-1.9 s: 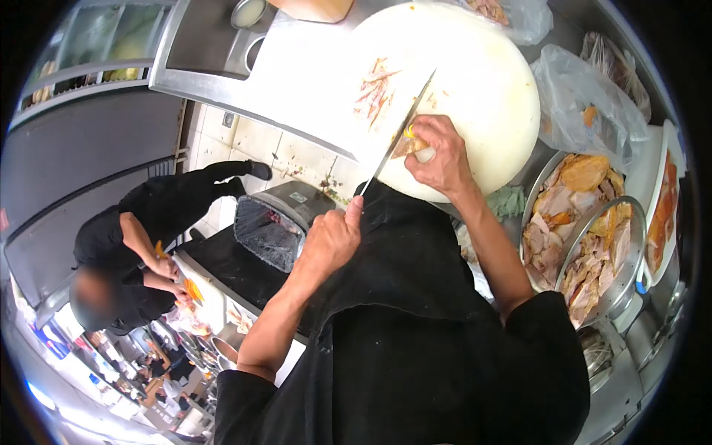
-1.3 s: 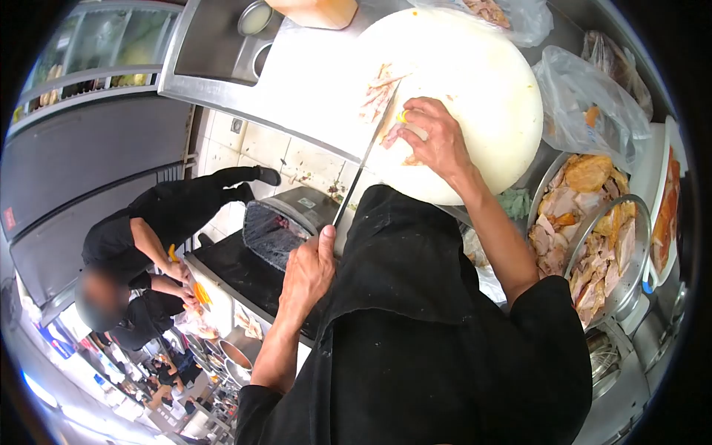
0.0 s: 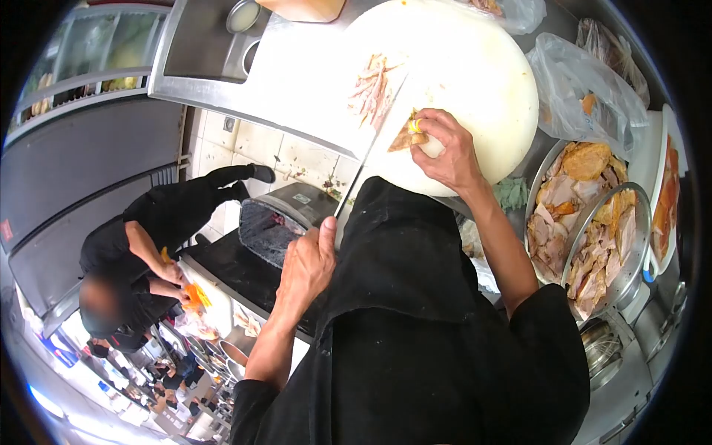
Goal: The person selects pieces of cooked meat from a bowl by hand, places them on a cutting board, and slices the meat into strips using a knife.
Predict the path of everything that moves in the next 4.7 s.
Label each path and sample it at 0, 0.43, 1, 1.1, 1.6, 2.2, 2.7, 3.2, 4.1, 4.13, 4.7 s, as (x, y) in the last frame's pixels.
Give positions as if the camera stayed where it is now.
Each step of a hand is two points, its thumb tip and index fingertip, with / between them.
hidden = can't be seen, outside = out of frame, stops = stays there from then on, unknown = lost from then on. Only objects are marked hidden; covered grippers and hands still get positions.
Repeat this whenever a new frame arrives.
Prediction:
large knife with yellow handle: (360, 167) (359, 197) (375, 163) (366, 171) (352, 167) (369, 154) (366, 174) (381, 191) (364, 188) (364, 189) (359, 165)
left hand: (330, 218)/(323, 248) (320, 258)/(305, 282) (348, 200)/(340, 232) (337, 207)/(333, 240) (323, 223)/(321, 251) (341, 189)/(334, 217) (337, 219)/(329, 248) (357, 233)/(342, 258) (336, 235)/(329, 262) (337, 237)/(330, 263) (336, 206)/(334, 236)
right hand: (417, 142)/(420, 126) (416, 142)/(416, 126) (416, 139)/(420, 126) (419, 142)/(425, 132) (403, 119)/(408, 112) (407, 119)/(413, 111) (421, 149)/(424, 135) (420, 148)/(423, 133) (408, 137)/(412, 127) (408, 137)/(413, 127) (420, 140)/(426, 125)

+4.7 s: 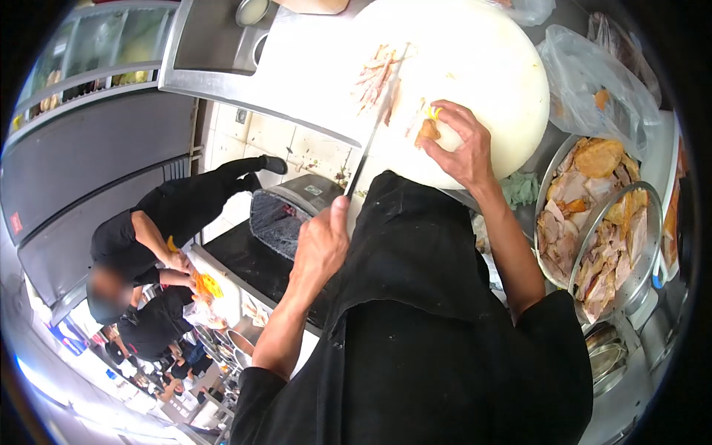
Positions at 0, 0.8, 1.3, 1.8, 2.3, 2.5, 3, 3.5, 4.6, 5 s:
large knife with yellow handle: (365, 156) (385, 184) (390, 171) (395, 149) (394, 179) (371, 179) (356, 154) (359, 180) (336, 47) (309, 108)
piece of cooked meat with browned skin: (427, 129) (429, 122) (436, 113) (436, 116) (436, 116) (429, 110) hidden hidden hidden hidden
bunch of thin cooked meat strips: (377, 78) (377, 78) (377, 78) (377, 78) (377, 78) (377, 78) (403, 89) (397, 91) outside outside
left hand: (341, 197)/(339, 227) (367, 234)/(348, 254) (352, 217)/(344, 239) (352, 224)/(345, 245) (364, 224)/(347, 243) (341, 221)/(329, 245) (328, 200)/(325, 226) (335, 196)/(337, 239) (295, 82)/(306, 135) (280, 155)/(297, 198)
right hand: (427, 131)/(434, 116) (433, 128)/(434, 118) (455, 123)/(457, 114) (467, 126)/(469, 116) (462, 133)/(468, 116) (439, 124)/(443, 105) (390, 95)/(425, 63) (386, 92)/(389, 73) (409, 22)/(421, 14) (415, 50)/(412, 45)

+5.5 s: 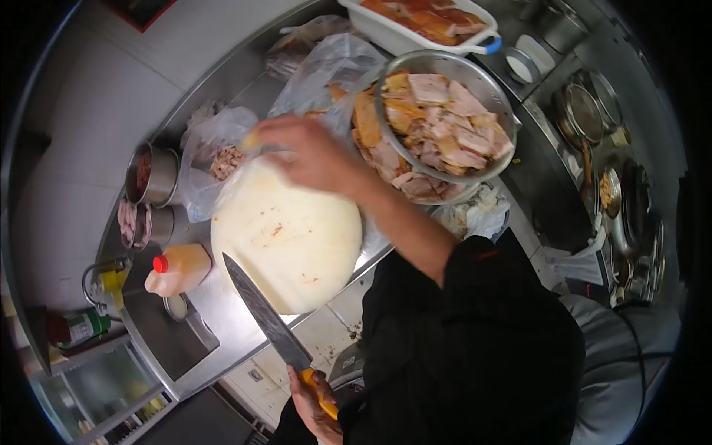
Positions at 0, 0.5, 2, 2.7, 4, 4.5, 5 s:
large knife with yellow handle: (278, 332) (292, 344) (289, 359) (290, 360) (310, 345) (312, 322) (300, 314)
pale pink slab of cooked meat: hidden hidden hidden (445, 129) (288, 280) stops
left hand: (285, 364)/(315, 379) (294, 373)/(320, 384) (293, 384)/(320, 394) (296, 387)/(322, 393) (324, 375)/(356, 382) (331, 356)/(357, 367) (319, 346)/(340, 358)
right hand: (264, 161)/(251, 143) (453, 105)/(456, 72) (490, 104)/(482, 80) (442, 145)/(457, 97) (298, 269)/(284, 262) (292, 281)/(282, 273) (293, 282)/(283, 275)

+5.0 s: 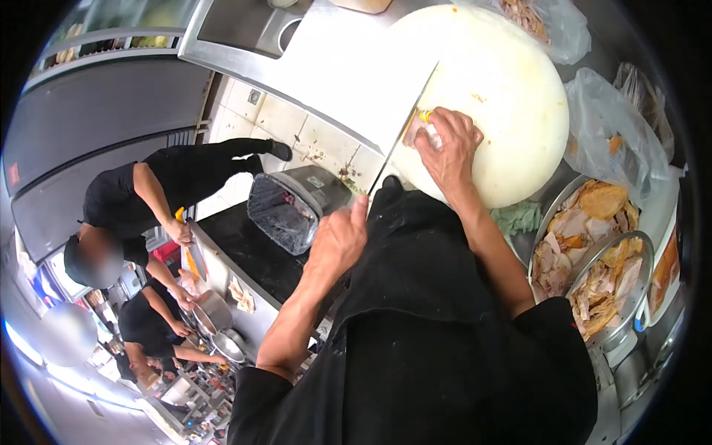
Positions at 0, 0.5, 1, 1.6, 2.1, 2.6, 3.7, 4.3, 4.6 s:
large knife with yellow handle: (388, 158) (372, 205) (386, 163) (390, 158) (407, 147) (379, 197) (391, 152) (376, 209) (395, 181)
pale pink slab of cooked meat: (423, 131) (429, 132) (427, 133) (432, 133) (435, 135) stops
left hand: (360, 199)/(351, 224) (347, 246)/(335, 272) (361, 204)/(349, 227) (364, 194)/(353, 218) (380, 197)/(362, 215) (349, 239)/(335, 263) (362, 194)/(349, 221) (344, 253)/(328, 276) (373, 227)/(355, 241)
right hand: (423, 135)/(428, 120) (423, 133)/(431, 116) (430, 130)/(437, 116) (435, 127)/(443, 114) (439, 129)/(443, 113) (443, 132)/(450, 116) (438, 137)/(455, 118) stops

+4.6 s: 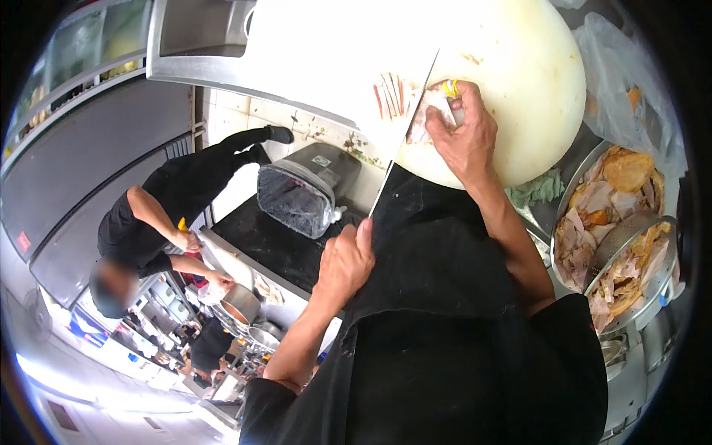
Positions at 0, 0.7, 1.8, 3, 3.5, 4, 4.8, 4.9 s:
large knife with yellow handle: (390, 169) (396, 168) (395, 176) (425, 138) (369, 170) (350, 177) (425, 139) (409, 145)
pale pink slab of cooked meat: (431, 117) (434, 119) (443, 130) (445, 139) (460, 127) (472, 102) (460, 112) (461, 114)
left hand: (373, 227)/(358, 241) (372, 225)/(364, 244) (368, 229)/(360, 253) (393, 196)/(379, 215) (343, 227)/(345, 247) (329, 237)/(339, 258) (397, 191)/(385, 219) (385, 202)/(375, 228)
right hand: (435, 110)/(449, 87) (435, 112)/(450, 88) (438, 127)/(455, 104) (440, 132)/(454, 111) (446, 134)/(467, 104) (453, 104)/(473, 72) (457, 106)/(472, 85) (463, 106)/(480, 89)

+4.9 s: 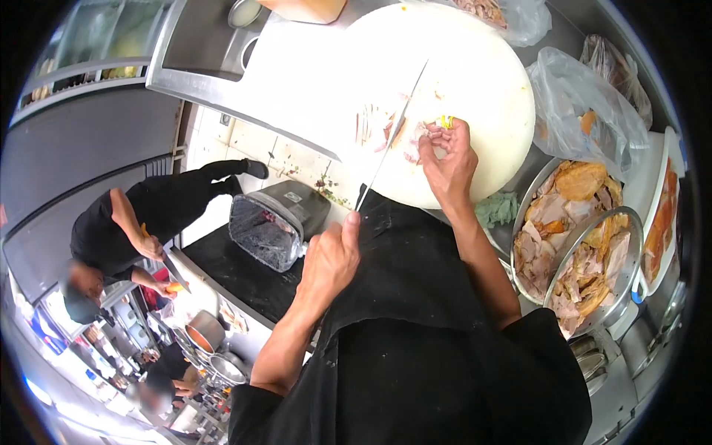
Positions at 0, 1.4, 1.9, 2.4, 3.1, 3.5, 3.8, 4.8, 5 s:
large knife with yellow handle: (378, 167) (339, 197) (355, 180) (426, 32) (355, 113) (305, 156) (294, 186) (286, 189) (299, 180)
bunch of pale pink meat strips: (376, 127) (373, 115) (382, 102) outside (491, 12) (491, 12) (491, 12) hidden hidden
rectangular slice of cooked meat: hidden (617, 256) (617, 256) (617, 256) (617, 256) (618, 260) (627, 265) (435, 105) (381, 132)
left hand: (355, 214)/(344, 242) (311, 220)/(316, 262) (324, 201)/(328, 247) (409, 29)/(409, 76) (305, 141)/(306, 192) (262, 183)/(270, 221) (255, 211)/(264, 240) (258, 216)/(272, 249) (274, 216)/(284, 250)
right hand: (426, 135)/(441, 120) (364, 126)/(388, 80) (377, 100)/(381, 87) outside (515, 16)/(531, 6) (597, 288)/(624, 275) (612, 271)/(626, 258) (445, 139)/(453, 131) (388, 154)/(395, 133)

